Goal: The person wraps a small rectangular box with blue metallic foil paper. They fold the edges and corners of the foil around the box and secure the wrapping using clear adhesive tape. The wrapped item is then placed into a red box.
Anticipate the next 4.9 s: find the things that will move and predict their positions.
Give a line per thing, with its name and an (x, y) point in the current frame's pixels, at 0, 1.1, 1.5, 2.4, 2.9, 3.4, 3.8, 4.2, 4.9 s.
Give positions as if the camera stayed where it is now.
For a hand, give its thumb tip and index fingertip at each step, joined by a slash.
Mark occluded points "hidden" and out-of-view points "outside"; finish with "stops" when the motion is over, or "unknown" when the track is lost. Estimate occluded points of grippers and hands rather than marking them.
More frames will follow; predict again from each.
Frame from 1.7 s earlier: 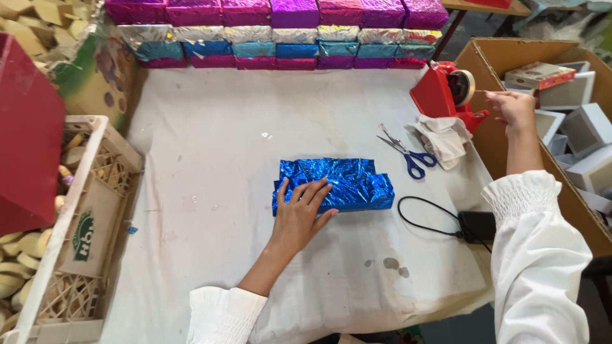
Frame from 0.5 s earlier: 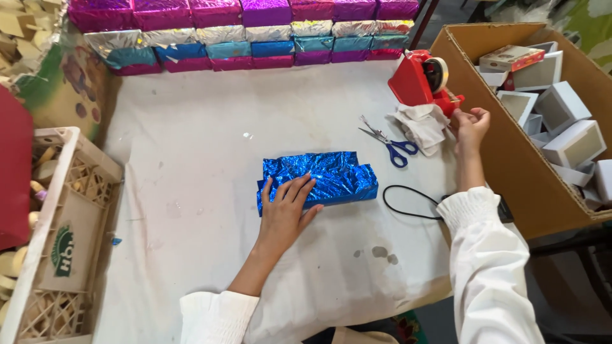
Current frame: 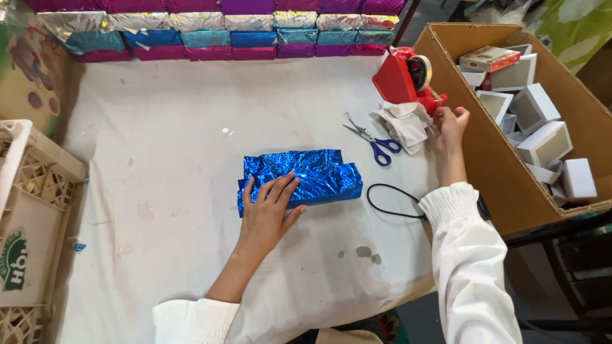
box wrapped in blue foil: (300, 180) (303, 186) (304, 187) (305, 186) (303, 185) (306, 184) (307, 182) (310, 182) (319, 187)
strip of clear tape: (439, 112) (280, 159) (279, 156) (271, 157) (273, 153) (278, 150) (285, 147) (290, 144) (332, 127)
left hand: (305, 207)/(297, 179) (275, 188)/(268, 174) (266, 178)/(247, 165) (266, 180)/(250, 165) (267, 180)/(250, 166) (267, 182)/(251, 168) (267, 182)/(251, 168) (266, 183)/(251, 169) (252, 180)/(248, 178)
right hand: (443, 106)/(457, 105) (284, 175)/(282, 166) (283, 174)/(280, 160) (277, 179)/(278, 160) (280, 182)/(277, 155) (284, 183)/(283, 153) (286, 178)/(289, 154) (292, 169)/(292, 151) (335, 125)/(334, 121)

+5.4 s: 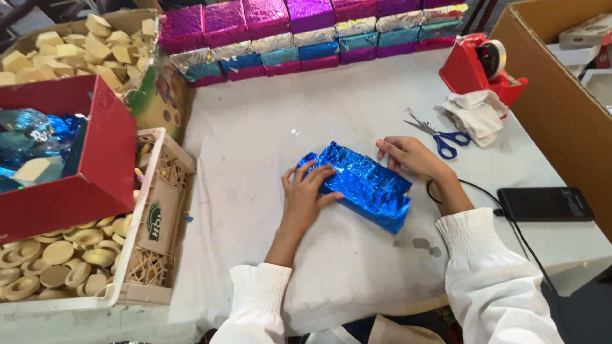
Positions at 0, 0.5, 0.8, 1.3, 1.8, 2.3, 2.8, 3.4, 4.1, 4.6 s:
box wrapped in blue foil: (358, 185) (354, 191) (354, 191) (355, 190) (340, 136) (339, 138) (343, 143) (343, 140) (342, 139) (349, 138)
strip of clear tape: (381, 147) (338, 167) hidden hidden hidden hidden hidden hidden hidden hidden
left hand: (344, 197)/(334, 172) (341, 193)/(332, 177) (338, 190)/(332, 175) (323, 180)/(310, 196) (314, 139)/(303, 128) (341, 89)/(325, 81) (358, 118)/(347, 115) (350, 134)/(335, 107) (347, 132)/(345, 93) (348, 99)/(343, 88)
right hand: (380, 142)/(382, 156) (354, 172)/(339, 168) (361, 168)/(345, 166) (363, 158)/(364, 161) (367, 138)/(361, 98) (355, 148)/(345, 115) (360, 150)/(348, 112) (361, 155)/(350, 113) (360, 154)/(349, 113) (372, 156)/(356, 117)

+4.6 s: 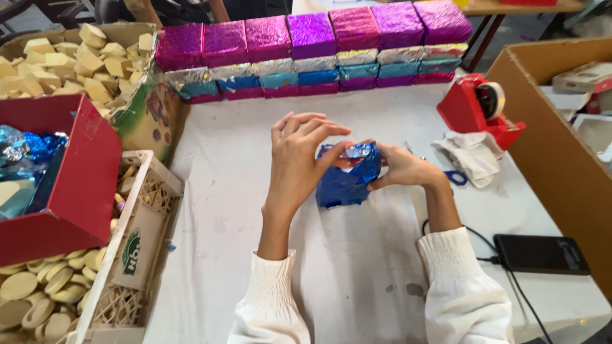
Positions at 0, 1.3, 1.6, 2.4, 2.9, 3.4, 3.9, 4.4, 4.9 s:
box wrapped in blue foil: (347, 175) (349, 173) (348, 173) (358, 165) (343, 170) (346, 167) (342, 170) (345, 168) (338, 168)
left hand: (349, 141)/(344, 129) (366, 125)/(363, 120) (324, 158)/(313, 149) (362, 172)/(352, 165) (309, 178)/(309, 168) (304, 170)/(307, 161) (313, 177)/(320, 163) (333, 184)/(332, 158) (315, 169)/(311, 162)
right hand: (370, 193)/(354, 151) (373, 192)/(358, 164) (371, 191)/(358, 165) (369, 190)/(356, 164) (368, 188)/(365, 141) (372, 179)/(378, 146) (367, 175)/(373, 150) (368, 178)/(366, 147) (367, 179)/(365, 150)

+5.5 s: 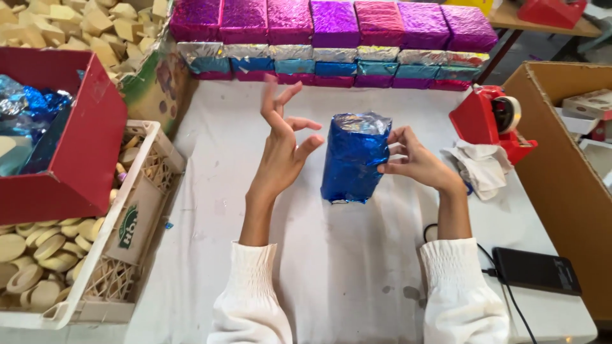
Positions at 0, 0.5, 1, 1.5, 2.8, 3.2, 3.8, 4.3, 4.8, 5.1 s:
box wrapped in blue foil: (355, 159) (356, 160) (369, 161) (364, 159) (352, 160) (351, 162) (357, 166) stops
left hand: (327, 138)/(265, 77) (343, 167)/(336, 151) (389, 148)/(371, 131) (392, 149)/(381, 148) (346, 151)/(338, 145) (357, 168)/(347, 147) (361, 149)/(349, 146) (363, 140)/(354, 109) (362, 164)/(347, 135) (362, 152)/(353, 129)
right hand: (380, 171)/(386, 144) (378, 172)/(385, 149) (379, 171)/(384, 147) (381, 167)/(380, 145) (379, 170)/(376, 143) (377, 171)/(374, 143) (372, 161)/(374, 151) (371, 160)/(376, 152) (371, 162)/(378, 145) (372, 162)/(381, 131)

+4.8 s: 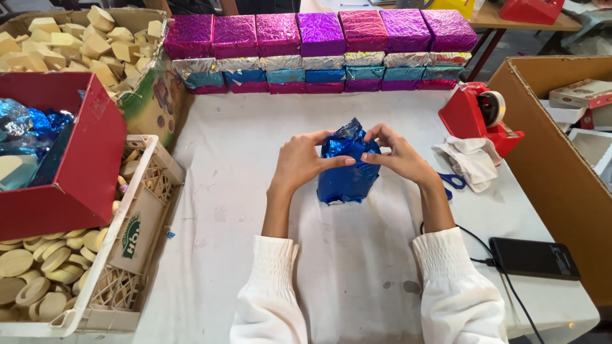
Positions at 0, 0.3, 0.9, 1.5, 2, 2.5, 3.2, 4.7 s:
left hand: (352, 162)/(336, 136) (352, 151)/(343, 129) (348, 151)/(348, 133) (336, 152)/(348, 140) (345, 168)/(351, 147) (334, 166)/(350, 154) (336, 164)/(349, 147) (349, 163)/(320, 135)
right hand: (362, 160)/(368, 143) (362, 160)/(369, 130) (361, 155)/(363, 148) (362, 156)/(356, 139) (365, 157)/(361, 151) (367, 170)/(359, 149) (359, 157)/(357, 155) (352, 160)/(359, 125)

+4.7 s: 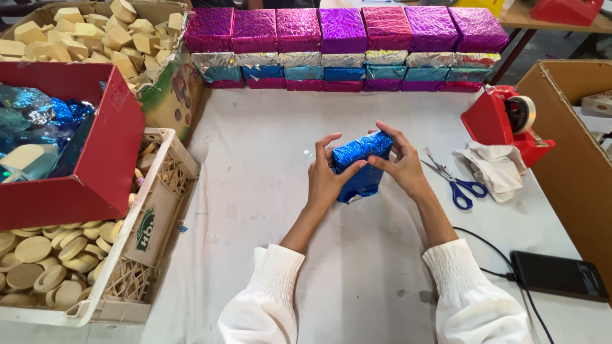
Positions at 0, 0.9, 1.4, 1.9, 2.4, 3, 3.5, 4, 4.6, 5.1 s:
crumpled white cloth: (494, 168) (494, 168) (494, 168) (508, 165) (493, 167) stops
strip of clear tape: hidden hidden hidden hidden hidden (534, 127) (541, 120) (543, 128) (539, 143) (542, 143)
left hand: (365, 162)/(337, 133) (363, 166)/(348, 155) stops
right hand: (368, 159)/(377, 124) (388, 153)/(396, 114) (378, 163)/(398, 118) (459, 168)/(465, 154) (526, 121)/(530, 123) (536, 125)/(544, 136) (548, 122)/(546, 124) (551, 131)/(566, 124) (544, 149)/(561, 149) (554, 143)/(571, 145)

